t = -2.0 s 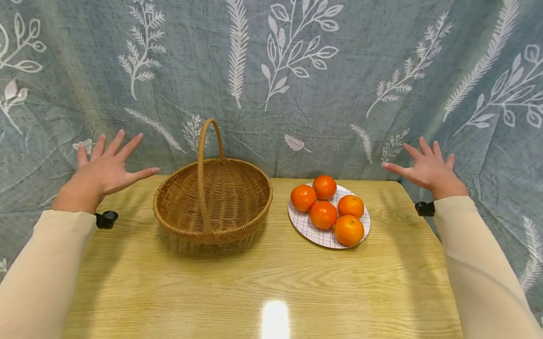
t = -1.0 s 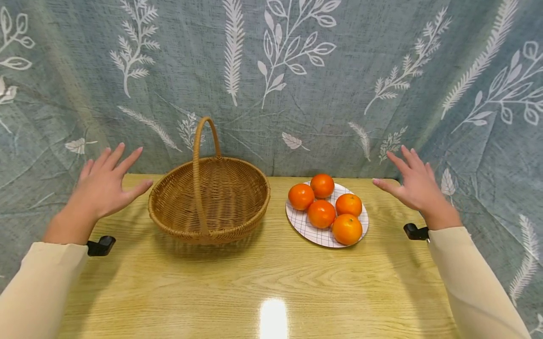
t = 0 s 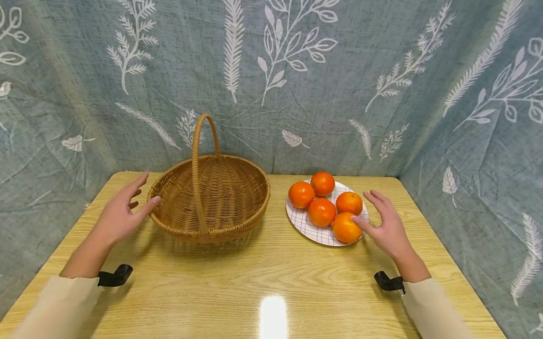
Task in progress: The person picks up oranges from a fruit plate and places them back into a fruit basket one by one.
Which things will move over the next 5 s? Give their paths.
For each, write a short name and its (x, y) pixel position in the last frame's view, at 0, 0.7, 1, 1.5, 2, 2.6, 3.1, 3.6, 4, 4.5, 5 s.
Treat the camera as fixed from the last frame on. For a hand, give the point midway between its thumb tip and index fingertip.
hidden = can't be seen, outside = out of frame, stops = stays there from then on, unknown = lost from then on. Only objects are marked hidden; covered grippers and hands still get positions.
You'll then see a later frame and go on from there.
orange: (347, 228) (347, 228) (347, 228) (347, 227) (347, 227) (345, 219) (327, 204) (297, 186) (276, 175) (250, 163) (219, 163)
right hand: (345, 204) (338, 218) (334, 220) (333, 220) (332, 221) (332, 213) (314, 197) (284, 180) (263, 169) (239, 157) (210, 158)

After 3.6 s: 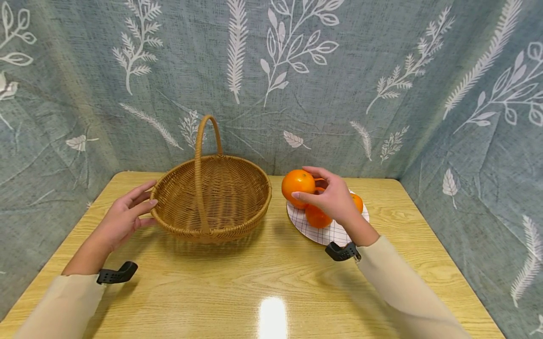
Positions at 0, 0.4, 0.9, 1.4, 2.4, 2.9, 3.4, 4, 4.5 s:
orange: (299, 186) (278, 175) (253, 163) (222, 163) (196, 200) (196, 207) (203, 211) stops
right hand: (286, 180) (265, 169) (241, 157) (212, 158) (186, 195) (187, 202) (191, 199) (205, 185) (269, 170)

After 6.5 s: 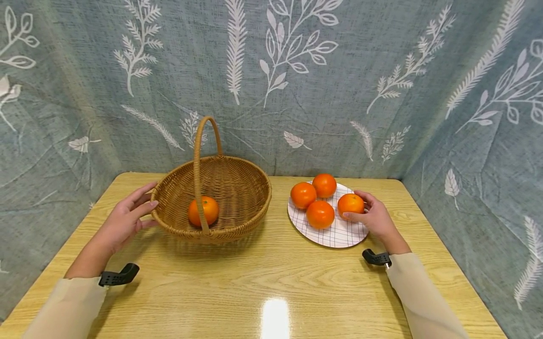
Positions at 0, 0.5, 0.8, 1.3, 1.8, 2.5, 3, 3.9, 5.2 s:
orange: (350, 206) (350, 198) (347, 192) (328, 182) (300, 174) (266, 168) (244, 162) (215, 178) (223, 193)
right hand: (336, 200) (336, 193) (332, 187) (313, 177) (286, 170) (254, 164) (233, 158) (205, 173) (214, 194)

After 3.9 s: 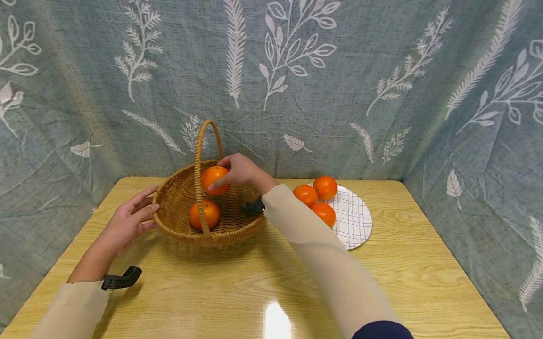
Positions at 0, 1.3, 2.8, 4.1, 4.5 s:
orange: (216, 181) (224, 196) (233, 206) stops
right hand: (205, 177) (215, 197) (284, 173) (304, 210) (304, 204)

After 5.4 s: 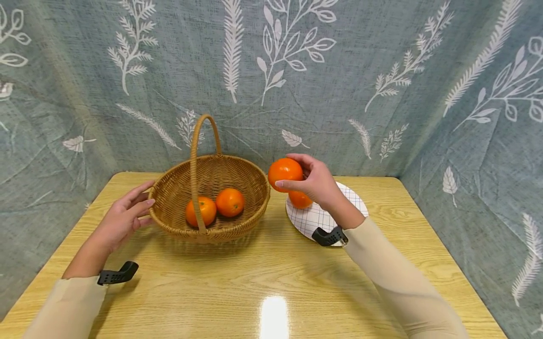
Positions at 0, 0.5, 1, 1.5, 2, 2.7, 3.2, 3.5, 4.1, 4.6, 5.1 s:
reddish orange: (285, 175) (254, 165) (229, 158) (212, 167) (210, 181) (214, 191) stops
right hand: (270, 170) (239, 160) (215, 153) (200, 162) (199, 176) (205, 186) (206, 180) (218, 172) (283, 161) (313, 168) (312, 176)

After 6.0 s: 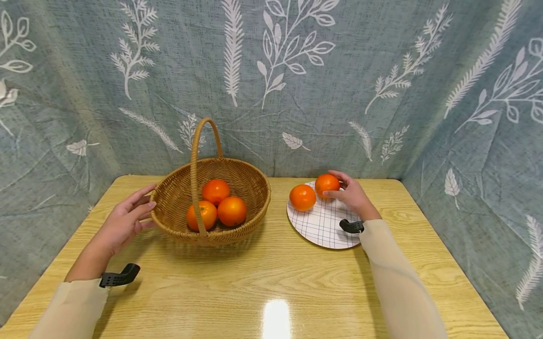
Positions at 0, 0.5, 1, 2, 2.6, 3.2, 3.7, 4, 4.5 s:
reddish orange: (327, 186) (328, 181) (316, 171) (253, 166) (217, 166) (192, 182) (188, 188) (188, 188) (189, 193)
right hand: (313, 181) (315, 175) (303, 166) (243, 161) (207, 161) (185, 177) (180, 183) (181, 189) (184, 190)

